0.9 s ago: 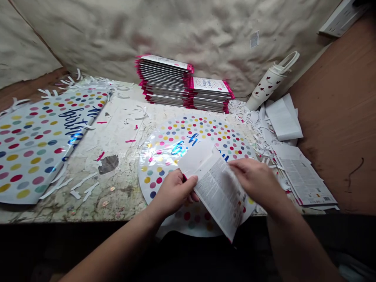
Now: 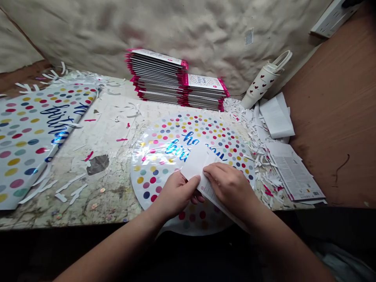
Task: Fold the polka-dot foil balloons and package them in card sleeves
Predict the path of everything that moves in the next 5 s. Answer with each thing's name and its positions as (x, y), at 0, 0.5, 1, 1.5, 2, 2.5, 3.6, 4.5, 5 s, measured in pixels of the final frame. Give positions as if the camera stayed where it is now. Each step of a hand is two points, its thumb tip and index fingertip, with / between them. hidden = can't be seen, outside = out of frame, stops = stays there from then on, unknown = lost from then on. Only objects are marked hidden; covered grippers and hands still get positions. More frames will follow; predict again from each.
white and pink card sleeve: (209, 179) (211, 180) (190, 166) (182, 159) (178, 154) (187, 156) (280, 113) (209, 80) (209, 80)
left hand: (203, 178)/(205, 194) (197, 177)/(200, 191) (166, 180)/(179, 173) (177, 184)/(174, 181) (178, 189)/(176, 203) (172, 167)/(175, 172) (227, 115)/(238, 111) (195, 222)/(203, 225) (197, 209)/(188, 207)
right hand: (213, 174)/(207, 177) (251, 153)/(247, 153) (207, 178)/(196, 171) (199, 182)/(199, 177) (194, 176)/(185, 168) (190, 187)/(187, 178) (299, 136)/(294, 129) (237, 205)/(221, 197) (246, 139)/(237, 136)

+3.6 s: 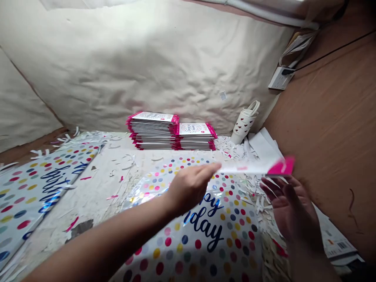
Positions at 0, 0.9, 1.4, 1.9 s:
white and pink card sleeve: (256, 168) (196, 133) stops
left hand: (209, 172)/(219, 166) outside outside (128, 259)/(146, 228)
right hand: (284, 185)/(279, 174) outside/(220, 273) (238, 185)/(230, 180) (218, 269)/(207, 267)

